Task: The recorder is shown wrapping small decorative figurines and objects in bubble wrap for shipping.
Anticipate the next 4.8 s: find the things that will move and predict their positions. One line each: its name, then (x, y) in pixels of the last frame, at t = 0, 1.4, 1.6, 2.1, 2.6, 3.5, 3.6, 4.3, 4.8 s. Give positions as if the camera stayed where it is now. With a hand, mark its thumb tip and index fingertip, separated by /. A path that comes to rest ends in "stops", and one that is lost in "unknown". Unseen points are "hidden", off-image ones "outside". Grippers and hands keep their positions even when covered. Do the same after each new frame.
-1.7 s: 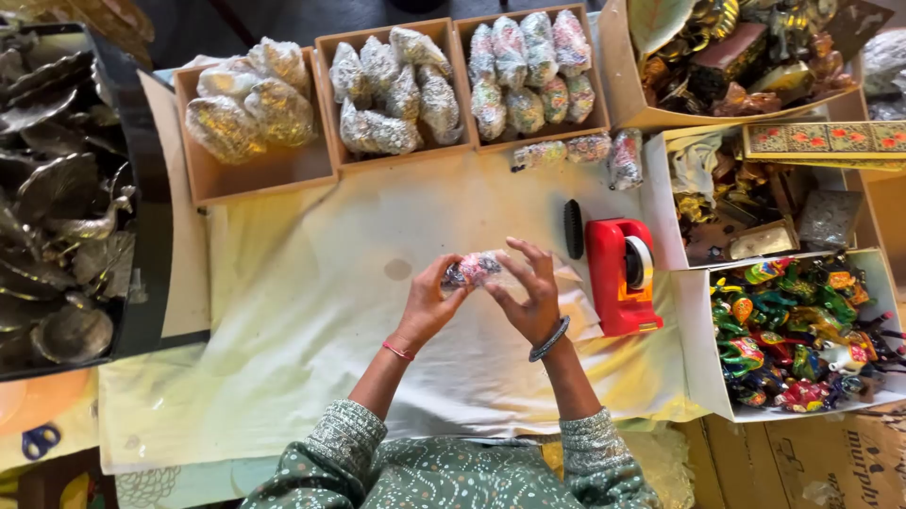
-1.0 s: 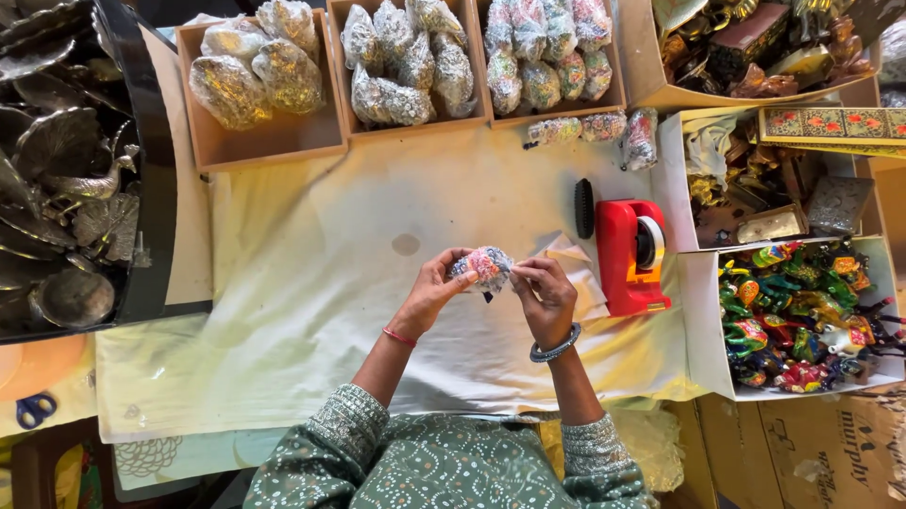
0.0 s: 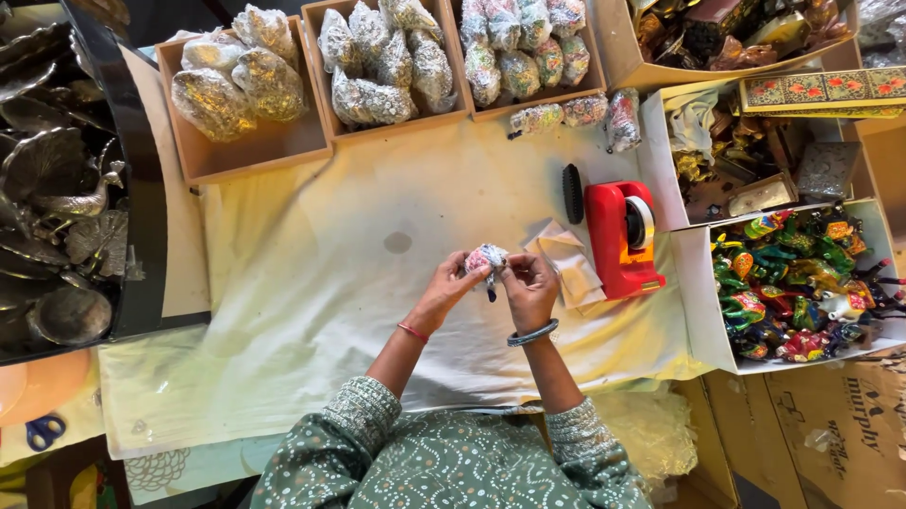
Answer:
right hand: (502, 265)/(510, 261) (515, 263)/(513, 248) (512, 270)/(511, 257) (673, 275)/(674, 273) (676, 284)/(678, 284) (664, 300)/(674, 301) (647, 304)/(652, 299) (498, 274)/(504, 267) (495, 264)/(512, 256)

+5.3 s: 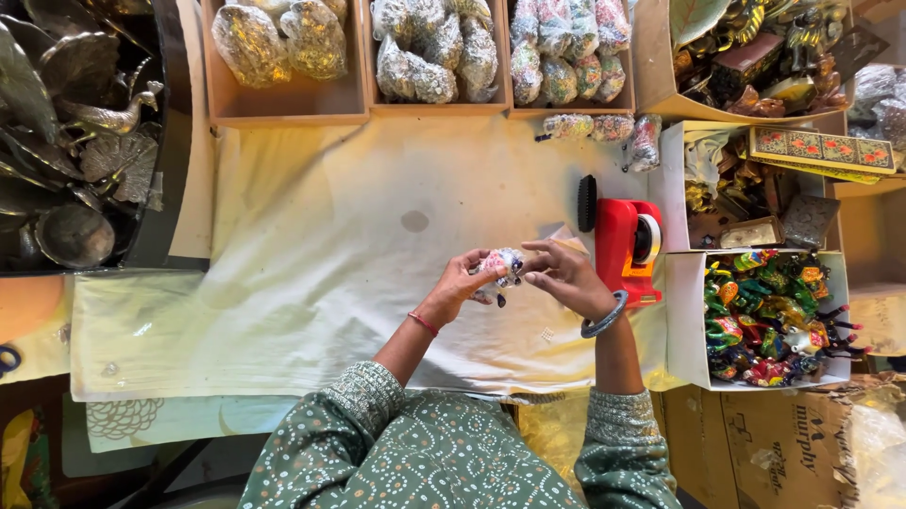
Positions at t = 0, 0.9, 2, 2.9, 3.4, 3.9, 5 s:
bubble-wrapped pink and blue figurine: (501, 269) (500, 269) (500, 269) (496, 258) (511, 224) (526, 130) (533, 131)
left hand: (502, 270)/(502, 258) (496, 264)/(507, 256) (498, 268)/(505, 255) (492, 273)/(496, 226) (483, 258)/(467, 208) (452, 266)/(445, 241) (450, 265)/(443, 240)
right hand: (527, 276)/(522, 246) (524, 273)/(518, 260) (523, 267)/(530, 258) (502, 274)/(517, 234) (514, 240)/(524, 216) (532, 142)/(537, 121) (535, 166)/(532, 138)

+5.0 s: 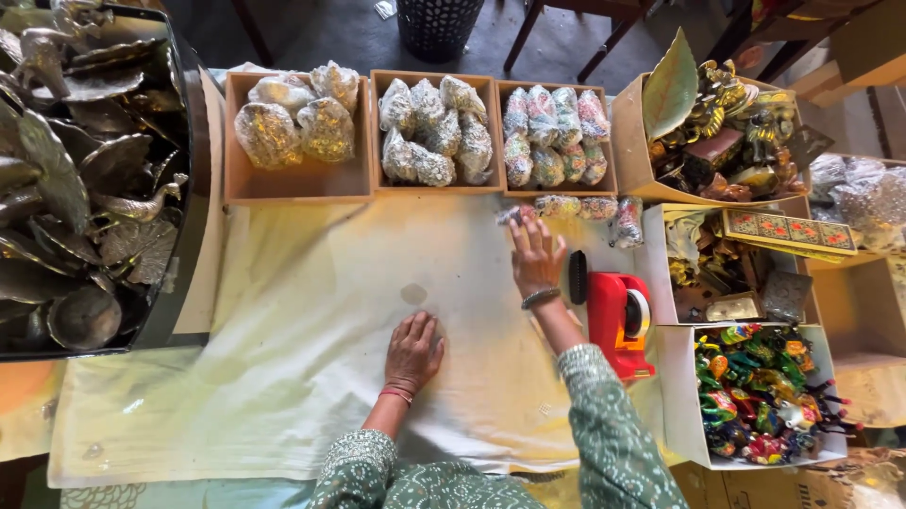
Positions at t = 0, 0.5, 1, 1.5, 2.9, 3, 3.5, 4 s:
pale pink wiping cloth: (561, 334) (561, 334) (561, 334) (561, 334) (553, 371) (558, 370) (585, 387) (610, 400)
left hand: (442, 341)/(434, 317) (441, 341)/(435, 318) (441, 342)/(434, 319) (441, 341)/(436, 316) (430, 328)/(436, 333) stops
right hand: (519, 245)/(515, 221) (519, 214)/(517, 196) (519, 225)/(524, 196) (487, 266)/(492, 239) (552, 391)/(543, 386) (561, 387)/(552, 377) (575, 371)/(575, 360) (636, 350)/(637, 341)

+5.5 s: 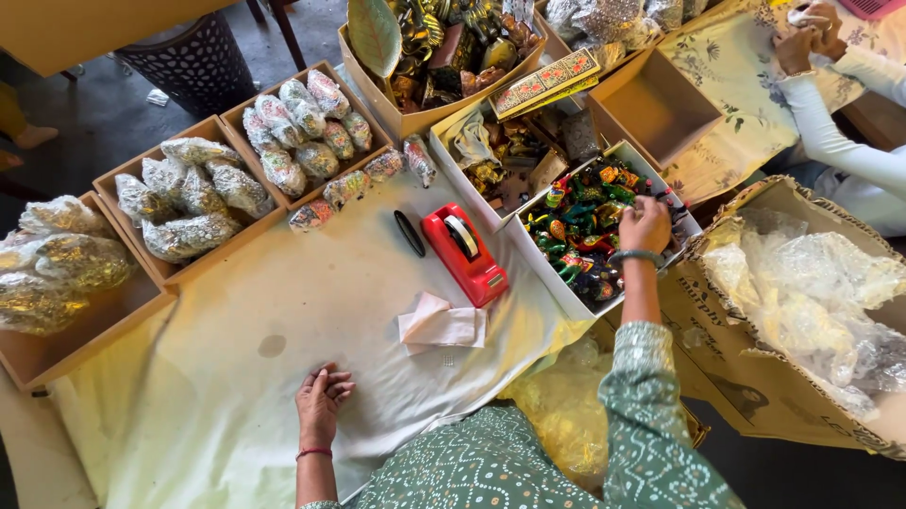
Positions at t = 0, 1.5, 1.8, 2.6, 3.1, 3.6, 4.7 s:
pale pink wiping cloth: (440, 325) (440, 325) (440, 325) (403, 339) (377, 338) (305, 338) (312, 322)
black and red painted horse figurine: hidden (565, 224) (392, 304) (347, 317) (341, 318) (337, 336) (344, 332)
left hand: (322, 370)/(332, 363) (327, 370)/(337, 364) (340, 353)/(355, 347) (344, 339)/(328, 330) (352, 342)/(333, 332) (346, 349)/(334, 340) (354, 341)/(339, 346)
right hand: (629, 204)/(635, 199) (584, 242)/(586, 231) (410, 312)/(403, 298) (430, 345)/(425, 307) (417, 303)/(410, 294) (329, 341)/(317, 324) (336, 314)/(328, 297)

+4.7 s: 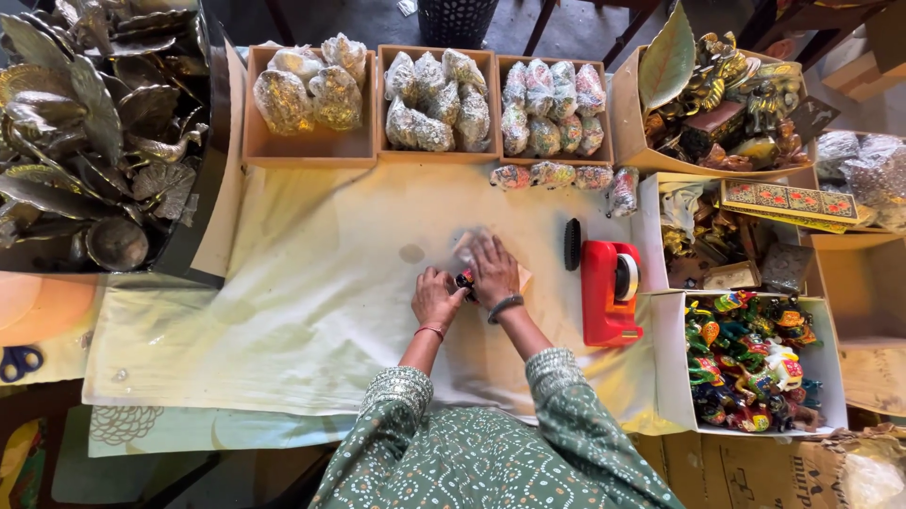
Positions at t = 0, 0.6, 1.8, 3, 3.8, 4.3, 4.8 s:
pale pink wiping cloth: (486, 256) (484, 289) (498, 289) (495, 259) (523, 311) (495, 301) (501, 335)
black and red painted horse figurine: (466, 279) (477, 266) (473, 265) (488, 286) (489, 287) (498, 280) (489, 284)
left hand: (467, 291)/(453, 286) (465, 291)/(453, 283) (477, 283)/(468, 274) (484, 294)/(477, 285) stops
right hand: (470, 260)/(473, 243) (499, 297)/(494, 289) (484, 278)/(490, 264) (499, 242)/(497, 253) (520, 308)/(518, 281) (481, 311)/(477, 282) (499, 320)/(494, 304)

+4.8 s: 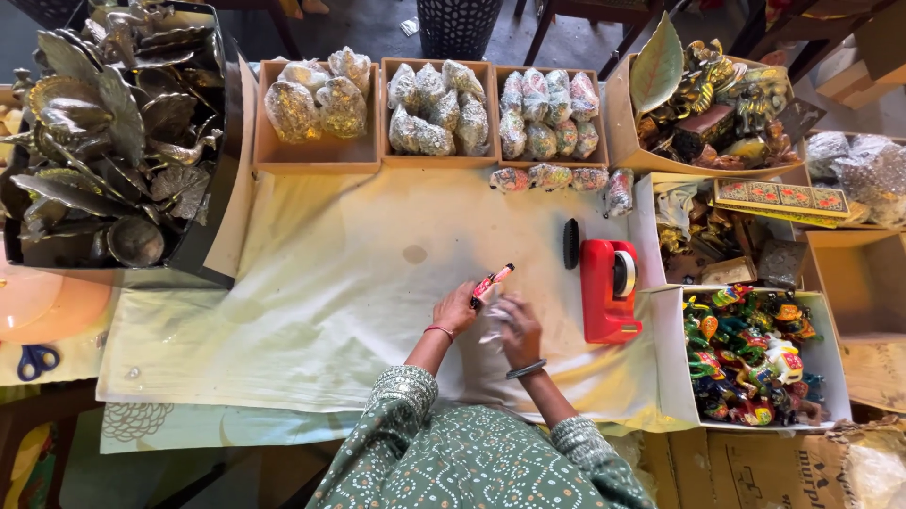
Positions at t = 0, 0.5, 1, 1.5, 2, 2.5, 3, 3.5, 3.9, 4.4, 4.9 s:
pale pink wiping cloth: (493, 314) (492, 276) (492, 282) (486, 266) (475, 266) (490, 266) (477, 290) (467, 264) (483, 265) (496, 246) (454, 231)
black and red painted horse figurine: (487, 286) (486, 281) (487, 280) (476, 296) (479, 287) (483, 282) (481, 268) (463, 273) (465, 256) (455, 250) (447, 257)
left hand: (474, 302)/(476, 292) (473, 302)/(473, 289) (475, 302)/(472, 292) (476, 299)/(473, 288) (472, 300)/(470, 285) (469, 299)/(470, 286) (475, 301)/(466, 285) (468, 313)/(470, 282) (462, 268)/(442, 220) (445, 255)/(444, 248) (446, 269)/(439, 266)
right hand: (497, 319)/(491, 303) (487, 285)/(497, 264) (482, 284)/(492, 268) (483, 280)/(487, 261) (471, 262)/(482, 264) (483, 270)/(491, 269) (479, 300)/(479, 286) (467, 287)/(475, 255) (495, 283)/(480, 261) (497, 262)/(503, 247) (460, 237)/(459, 223)

